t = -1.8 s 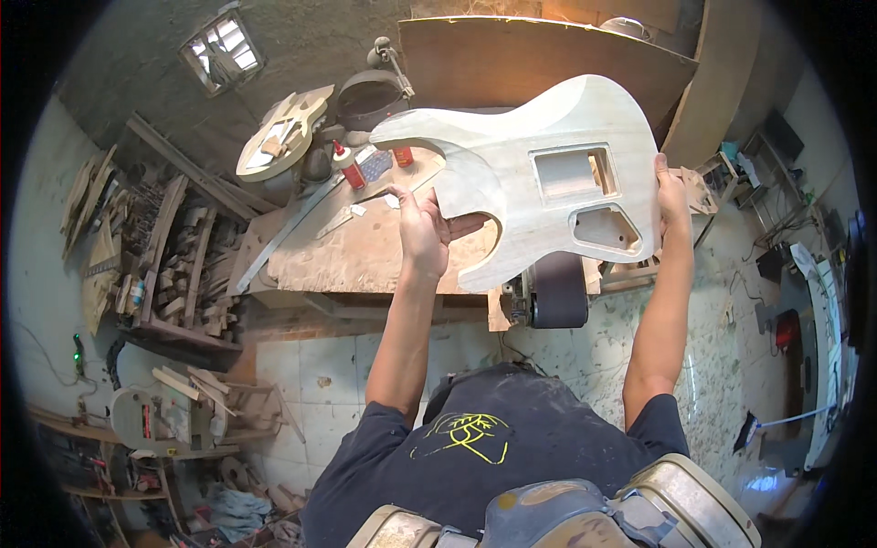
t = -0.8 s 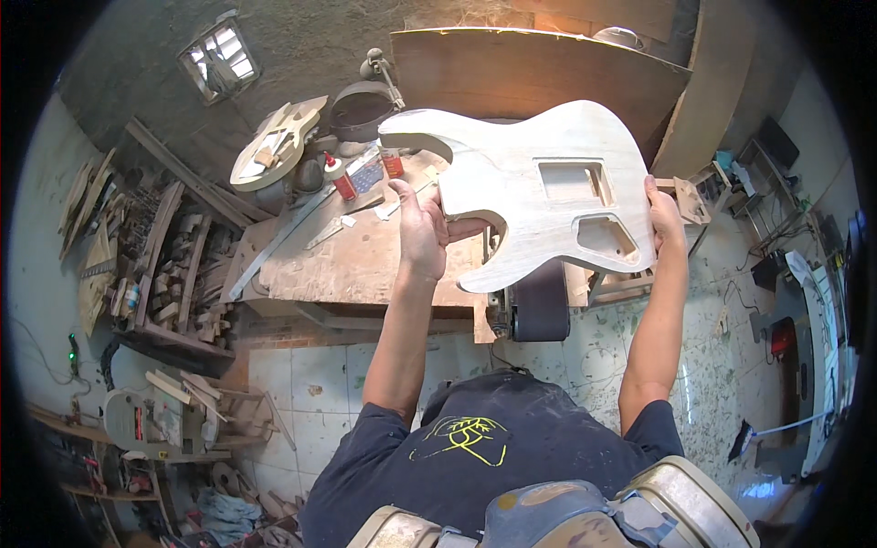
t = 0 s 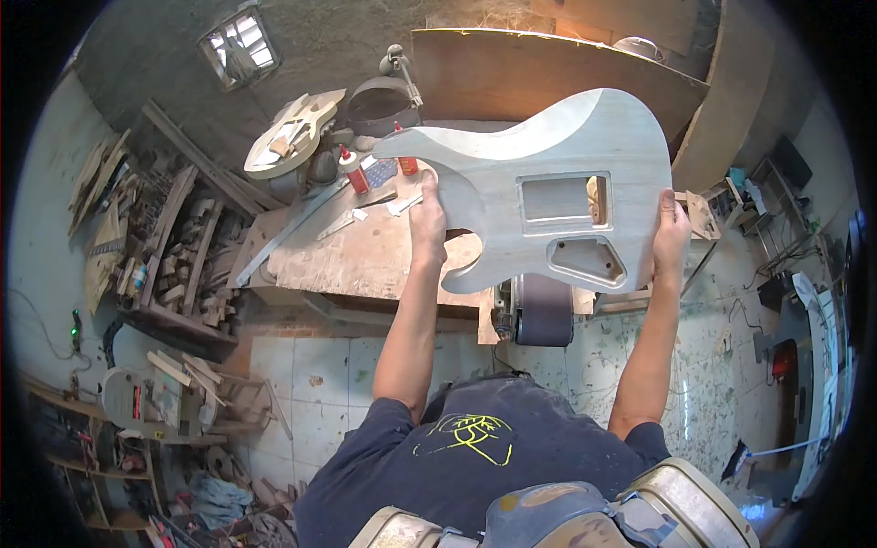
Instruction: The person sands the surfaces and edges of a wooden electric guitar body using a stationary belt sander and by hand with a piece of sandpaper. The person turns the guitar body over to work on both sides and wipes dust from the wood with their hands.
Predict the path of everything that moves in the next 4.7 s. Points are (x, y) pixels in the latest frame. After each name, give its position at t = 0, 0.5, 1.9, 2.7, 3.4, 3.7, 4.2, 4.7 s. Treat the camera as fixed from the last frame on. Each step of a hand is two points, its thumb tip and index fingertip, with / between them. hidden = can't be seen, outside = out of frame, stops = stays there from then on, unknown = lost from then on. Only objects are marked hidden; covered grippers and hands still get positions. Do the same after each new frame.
unfinished wooden electric guitar body with burl top: (528, 195) (532, 191) (537, 258) (520, 275) (482, 287) (480, 284) (496, 276) (553, 269)
left hand: (426, 172)/(450, 187) (402, 168)/(443, 174) (424, 211)/(432, 192) (447, 269)/(455, 269) (426, 313)/(425, 308) (416, 302)/(417, 298) (438, 231)/(435, 222) (503, 215)/(496, 230)
right hand: (669, 187)/(654, 198) (679, 190)/(658, 184) (632, 206)/(621, 185) (574, 205)/(574, 210) (510, 233)/(520, 192) (519, 230)/(532, 195) (551, 233)/(570, 207) (602, 239)/(622, 219)

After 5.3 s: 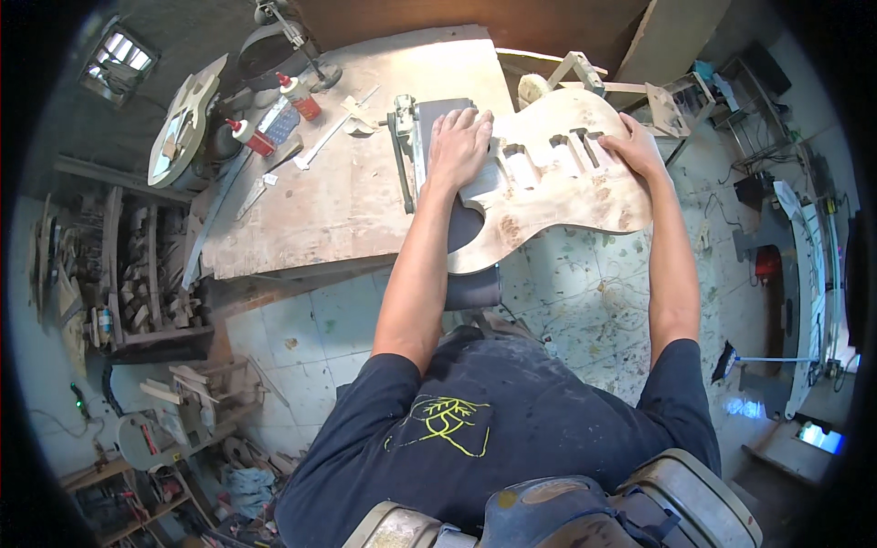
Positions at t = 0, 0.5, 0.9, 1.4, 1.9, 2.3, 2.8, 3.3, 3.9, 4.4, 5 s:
unfinished wooden electric guitar body with burl top: (551, 179) (528, 183) (457, 201) (387, 227) (394, 230) (382, 230) (412, 200) (515, 189) (559, 172) (524, 180) (464, 191)
left hand: (487, 128)/(488, 114) (459, 135)/(459, 123) (387, 162)/(380, 157) (319, 206)/(320, 223) (325, 211)/(324, 217) (313, 213)/(315, 221) (341, 177)/(333, 157) (456, 141)/(451, 117) (501, 125)/(491, 104) (447, 118)/(448, 115) (391, 144)/(395, 137)
right hand: (602, 140)/(619, 116) (581, 139)/(602, 115) (512, 146)/(537, 121) (414, 158)/(433, 119) (428, 156)/(447, 115) (408, 160)/(428, 121) (466, 148)/(491, 127) (576, 163)/(591, 139) (609, 140)/(619, 121) (581, 144)/(592, 123) (525, 153)/(546, 143)

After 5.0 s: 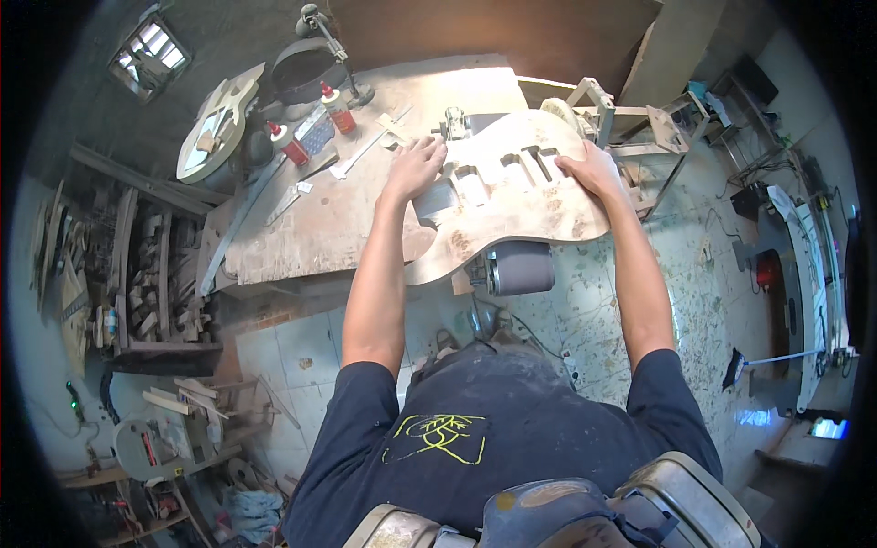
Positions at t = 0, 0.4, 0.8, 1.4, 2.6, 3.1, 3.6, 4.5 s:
unfinished wooden electric guitar body with burl top: (508, 195) (559, 194) (575, 181) (523, 191) (418, 227) (427, 223) (448, 228) (434, 224)
left hand: (445, 148)/(443, 145) (511, 147)/(504, 130) (527, 138)/(519, 123) (473, 151)/(465, 131) (370, 191)/(367, 190) (381, 189)/(377, 189) (407, 183)/(399, 187) (388, 182)/(383, 192)
right hand: (562, 160)/(576, 154) (611, 167)/(627, 158) (620, 154)/(635, 144) (577, 161)/(601, 152) (457, 169)/(474, 140) (469, 169)/(487, 140) (493, 172)/(513, 145) (479, 171)/(502, 140)

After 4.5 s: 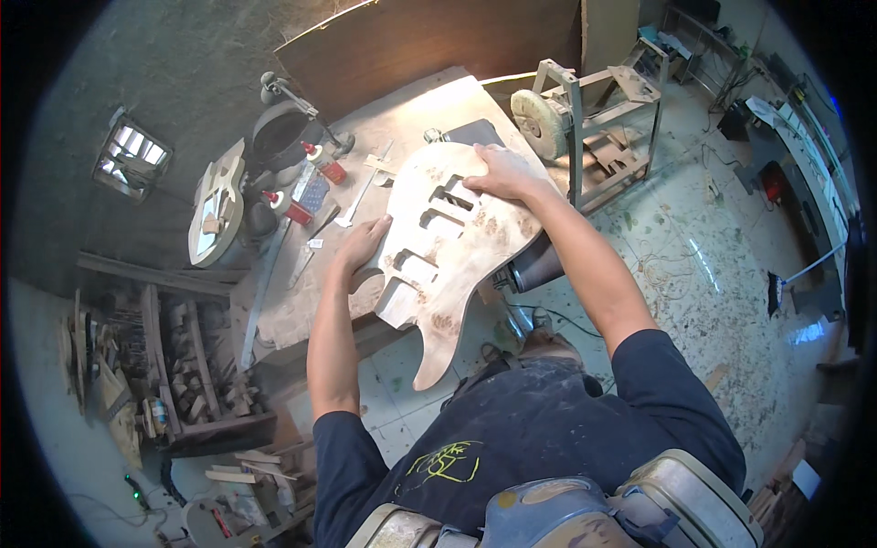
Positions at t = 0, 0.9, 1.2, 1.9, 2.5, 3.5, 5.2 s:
unfinished wooden electric guitar body with burl top: (443, 244) (462, 242) (480, 233) (539, 185) (563, 162) (506, 184) (464, 243)
left hand: (389, 217)/(388, 228) (410, 205)/(405, 219) (433, 192)/(426, 204) (476, 149)/(469, 141) (506, 127)/(498, 123) (443, 159)/(435, 153) (417, 201)/(414, 212)
right hand: (468, 181)/(480, 146) (492, 181)/(507, 147) (518, 176)/(533, 143) (579, 138)/(593, 117) (600, 123)/(610, 106) (547, 140)/(566, 128) (506, 188)/(526, 155)

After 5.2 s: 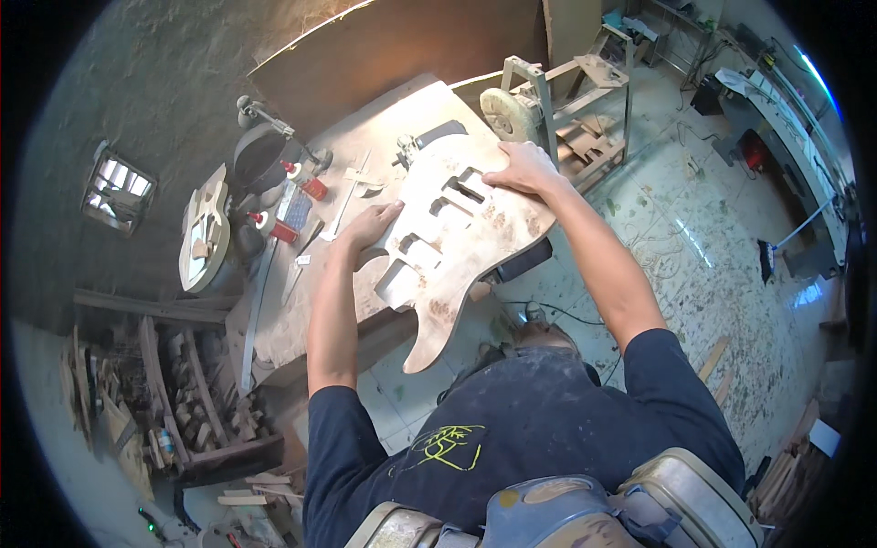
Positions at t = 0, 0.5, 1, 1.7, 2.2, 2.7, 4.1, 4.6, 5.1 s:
unfinished wooden electric guitar body with burl top: (451, 240) (487, 221) (360, 190) (356, 272) (321, 285) (375, 303) (294, 268) (268, 253) (231, 280)
left hand: (400, 204)/(398, 215) (434, 184)/(427, 201) (425, 207)/(489, 192) (416, 264)/(472, 223) (364, 319)/(402, 287) (307, 364)/(328, 325) (287, 293)/(298, 258) (285, 299)/(280, 269) (266, 321)/(256, 284)
right hand: (486, 180)/(502, 147) (526, 154)/(542, 133) outside (448, 186)/(420, 171) (430, 202)/(404, 190) (438, 183)/(412, 177) (454, 376)/(430, 355) (472, 312)/(455, 301) (510, 279)/(502, 286)

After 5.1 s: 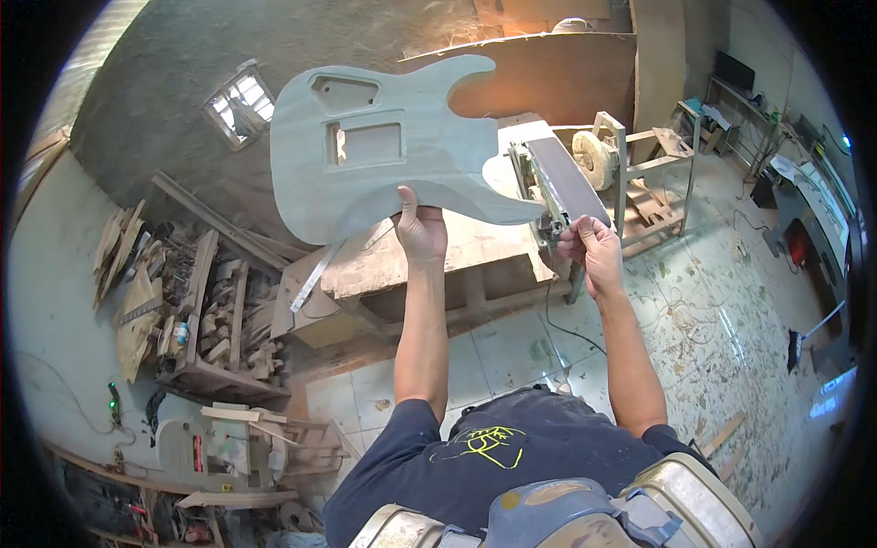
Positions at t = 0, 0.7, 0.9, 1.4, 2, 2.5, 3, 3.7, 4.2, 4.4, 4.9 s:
unfinished wooden electric guitar body with burl top: (388, 153) (387, 155) (388, 157) (402, 162) (421, 180) (409, 178) (407, 180) (425, 182) (438, 194) stops
left hand: (402, 188)/(399, 170) (399, 191)/(394, 175) (398, 194)/(403, 177) (400, 198)/(407, 186) (408, 211)/(413, 200) (401, 220)/(411, 205) (404, 223)/(412, 206) (410, 224)/(418, 206) (415, 236)/(422, 218) (420, 236)/(422, 218) (425, 234)/(424, 215)
right hand: (579, 218)/(573, 228) (580, 221)/(569, 237) (574, 227)/(565, 242) (567, 235)/(563, 248) (565, 241)/(560, 256) (546, 245)/(539, 200) (508, 264)/(500, 221) (500, 231)/(518, 181) (538, 229)/(517, 227) (529, 244)/(516, 239) (536, 247)/(523, 249)

